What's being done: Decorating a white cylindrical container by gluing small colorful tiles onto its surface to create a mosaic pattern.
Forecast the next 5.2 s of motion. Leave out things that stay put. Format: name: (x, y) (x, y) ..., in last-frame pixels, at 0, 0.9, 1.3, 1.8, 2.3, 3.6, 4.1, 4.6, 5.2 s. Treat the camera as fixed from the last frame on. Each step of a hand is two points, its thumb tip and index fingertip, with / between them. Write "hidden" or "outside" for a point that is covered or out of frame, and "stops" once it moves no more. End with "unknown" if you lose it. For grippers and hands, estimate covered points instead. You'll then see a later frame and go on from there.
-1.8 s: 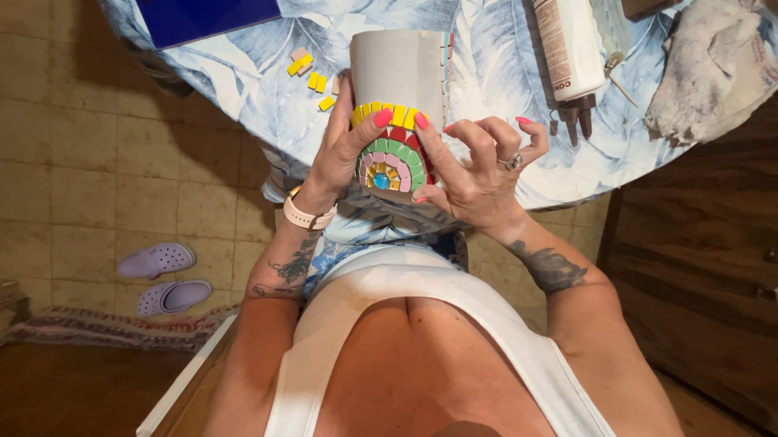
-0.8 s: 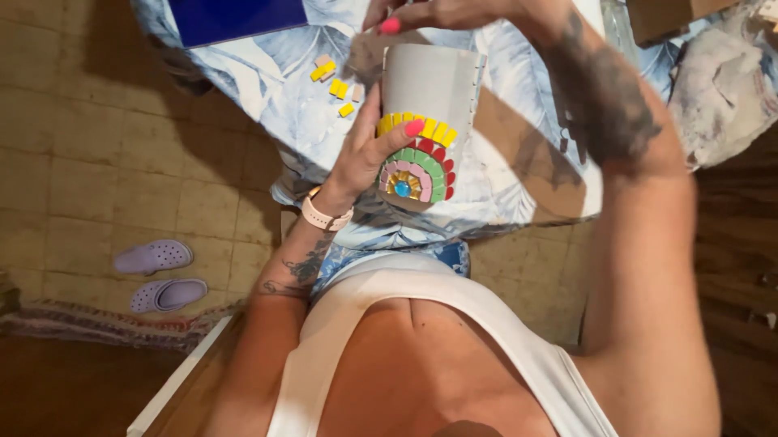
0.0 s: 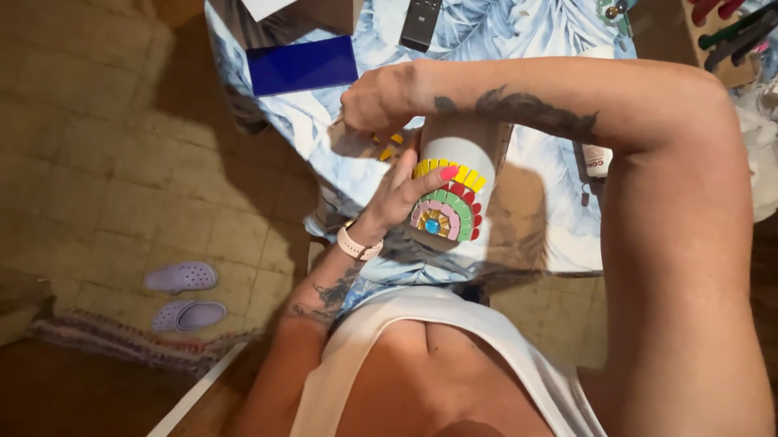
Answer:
small yellow tile: hidden hidden hidden hidden (493, 184) (478, 198) stops
left hand: (447, 170)/(437, 168) (450, 173)/(435, 159) (446, 172)/(437, 150) (443, 174)/(438, 132) (441, 173)/(442, 136) (436, 179)/(432, 134) stops
right hand: (380, 141)/(381, 126) (382, 131)/(361, 131) (374, 129)/(367, 129) (489, 92)/(495, 72) (490, 194)/(504, 192) (489, 204)/(486, 196) stops

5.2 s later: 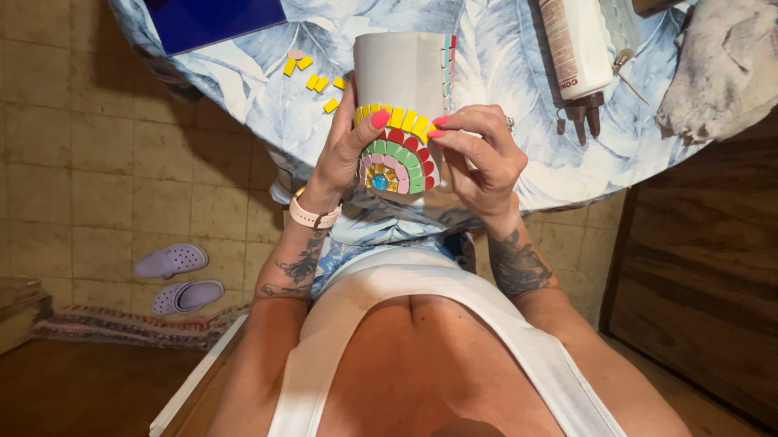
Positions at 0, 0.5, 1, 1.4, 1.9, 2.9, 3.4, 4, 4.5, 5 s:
right hand: (442, 139)/(435, 133) (437, 139)/(434, 133) (440, 139)/(440, 132) (439, 142)/(437, 132) (439, 139)/(437, 132) (437, 142)/(437, 133) (466, 168)/(462, 111) (442, 197)/(425, 132) (462, 118)/(450, 112) (455, 124)/(443, 119)

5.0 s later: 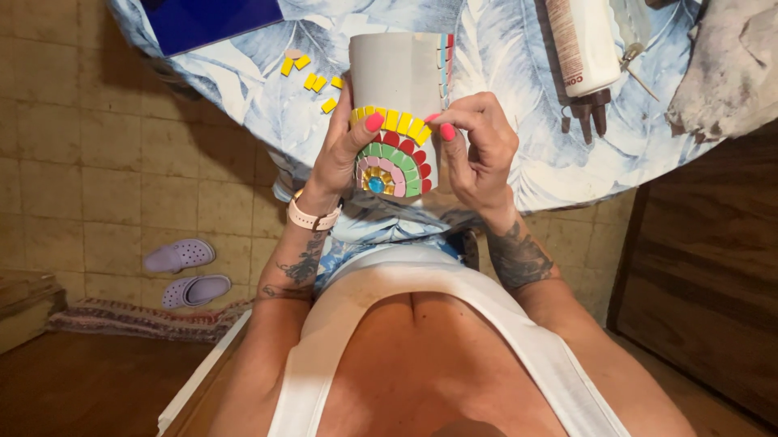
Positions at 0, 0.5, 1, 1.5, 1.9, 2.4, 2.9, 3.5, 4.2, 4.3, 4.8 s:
white glue bottle with brown nozzle: (581, 39) (581, 39) (581, 39) (581, 39) (581, 39) (581, 39) (581, 39) (581, 39) (581, 39) (581, 2) (582, 7)
left hand: (378, 120)/(363, 65) (378, 118)/(367, 60) (376, 116)/(371, 65) (373, 115)/(373, 63) (370, 116)/(376, 68) (367, 117)/(373, 70) (366, 123)/(367, 82) (373, 129)/(379, 74) (365, 129)/(371, 76) stops
right hand: (450, 125)/(437, 119) (448, 124)/(437, 117) (430, 199)/(420, 125) (422, 196)/(416, 125) (421, 194)/(414, 126) (437, 189)/(433, 115) (457, 84)/(448, 23) (476, 122)/(472, 114) (528, 65)/(551, 26) (547, 55)/(602, 22) (552, 39)/(612, 37)

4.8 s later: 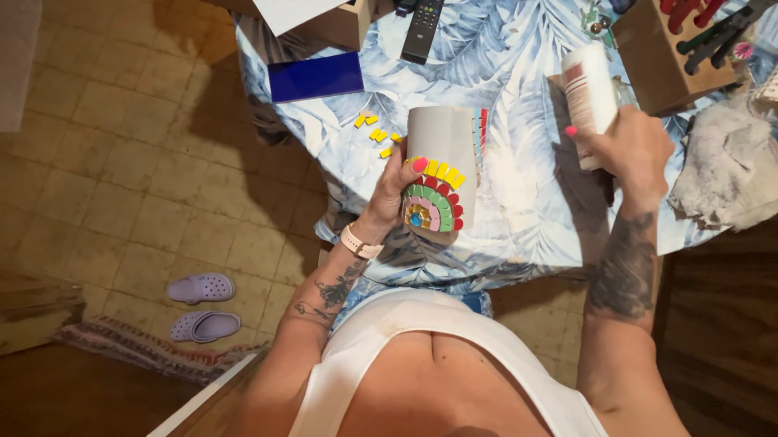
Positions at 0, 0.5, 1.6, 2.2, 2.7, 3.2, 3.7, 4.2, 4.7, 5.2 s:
white cylindrical container with mosaic: (440, 169) (435, 154) stops
white glue bottle with brown nozzle: (591, 107) (648, 118) (616, 142) (618, 146) (621, 140) (617, 151) (621, 149) (624, 152) (622, 157) (627, 158)
small yellow tile: (458, 181) (445, 163) (449, 167) (448, 166) (448, 168) (446, 166) stops
left hand: (423, 164)/(428, 136) (407, 156)/(438, 146) (413, 153)/(441, 144) (411, 154)/(441, 142) (411, 154)/(440, 148) (409, 155)/(437, 145) (406, 157)/(437, 146) stops
right hand: (568, 127)/(616, 132) (627, 151)/(643, 83) (529, 184)/(569, 117) (547, 182)/(568, 126) (532, 169)/(575, 113) (535, 188)/(576, 126) (540, 175)/(582, 124) (544, 181)/(591, 126) (540, 187)/(591, 131) (549, 186)/(593, 138)

